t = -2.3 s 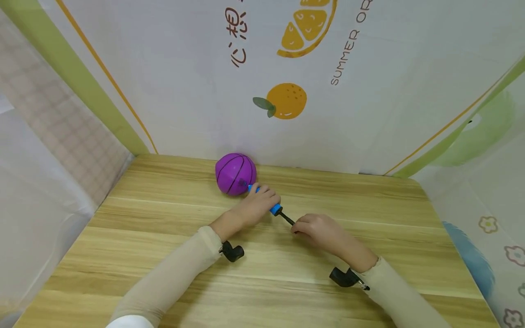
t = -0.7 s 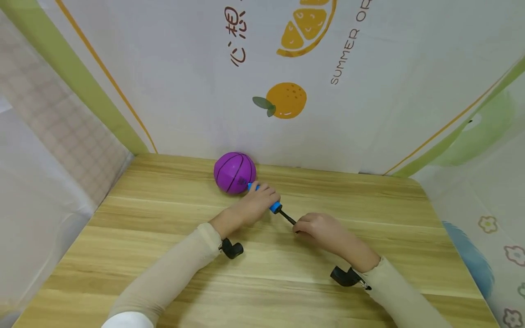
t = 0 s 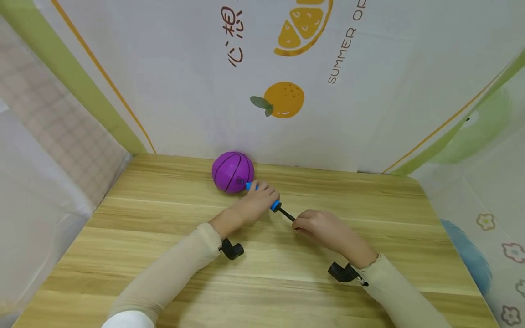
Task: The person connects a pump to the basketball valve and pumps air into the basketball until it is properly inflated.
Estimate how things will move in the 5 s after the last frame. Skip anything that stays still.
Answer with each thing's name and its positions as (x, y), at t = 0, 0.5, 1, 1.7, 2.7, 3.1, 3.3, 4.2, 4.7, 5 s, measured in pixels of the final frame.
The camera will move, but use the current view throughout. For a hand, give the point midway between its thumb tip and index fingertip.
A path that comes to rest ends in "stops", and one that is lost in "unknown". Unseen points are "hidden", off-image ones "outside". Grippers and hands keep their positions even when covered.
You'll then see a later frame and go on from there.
right hand: (292, 232) (277, 221) (298, 236) (292, 231) (299, 234) (299, 234) (289, 228) (295, 234) (297, 236) (283, 223)

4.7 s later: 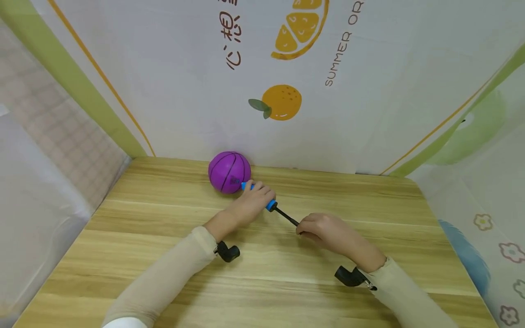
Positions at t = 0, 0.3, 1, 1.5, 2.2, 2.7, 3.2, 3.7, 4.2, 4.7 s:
right hand: (295, 237) (282, 225) (286, 230) (299, 239) (275, 220) (288, 230) (299, 238) (281, 226) (281, 228) (303, 241)

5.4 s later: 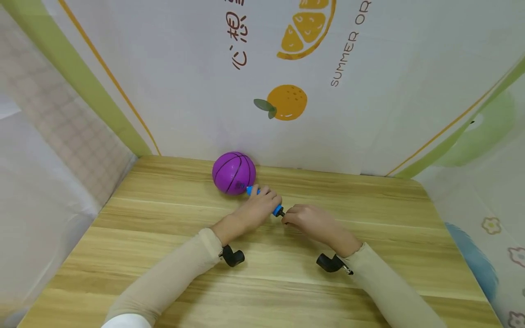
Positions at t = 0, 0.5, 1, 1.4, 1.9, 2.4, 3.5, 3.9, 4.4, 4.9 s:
right hand: (282, 225) (291, 231) (307, 239) (293, 229) (285, 224) (307, 237) (287, 224) (305, 235) (303, 234) (282, 223)

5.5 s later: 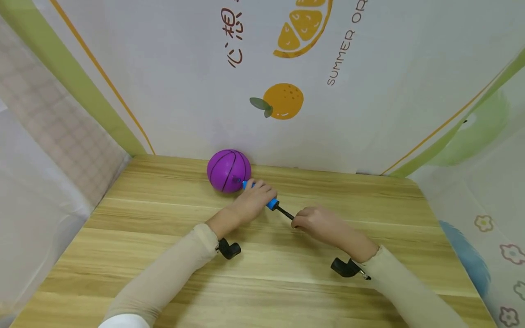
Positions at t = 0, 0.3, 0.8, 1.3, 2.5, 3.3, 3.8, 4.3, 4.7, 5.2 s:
right hand: (290, 230) (303, 238) (290, 232) (277, 223) (288, 230) (280, 231) (297, 243) (293, 239) (278, 226) (278, 227)

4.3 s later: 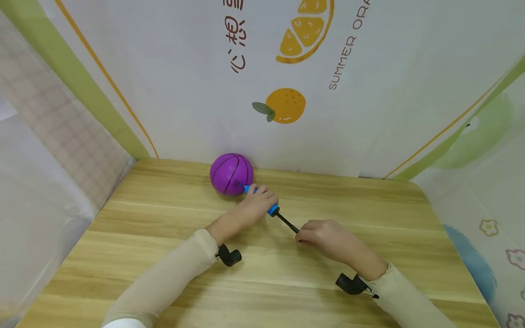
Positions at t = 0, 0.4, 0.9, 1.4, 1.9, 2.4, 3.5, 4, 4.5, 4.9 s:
right hand: (295, 242) (280, 229) (281, 230) (300, 247) (289, 238) (277, 227) (300, 246) (291, 236) (277, 225) (290, 238)

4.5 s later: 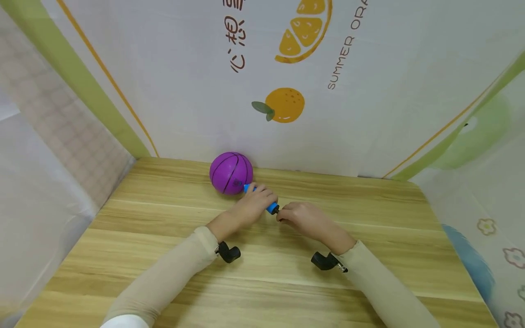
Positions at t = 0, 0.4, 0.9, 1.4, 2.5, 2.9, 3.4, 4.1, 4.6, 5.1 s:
right hand: (276, 224) (289, 236) (300, 246) (281, 229) (299, 244) (289, 235) (275, 225) (298, 247) (290, 241) (275, 225)

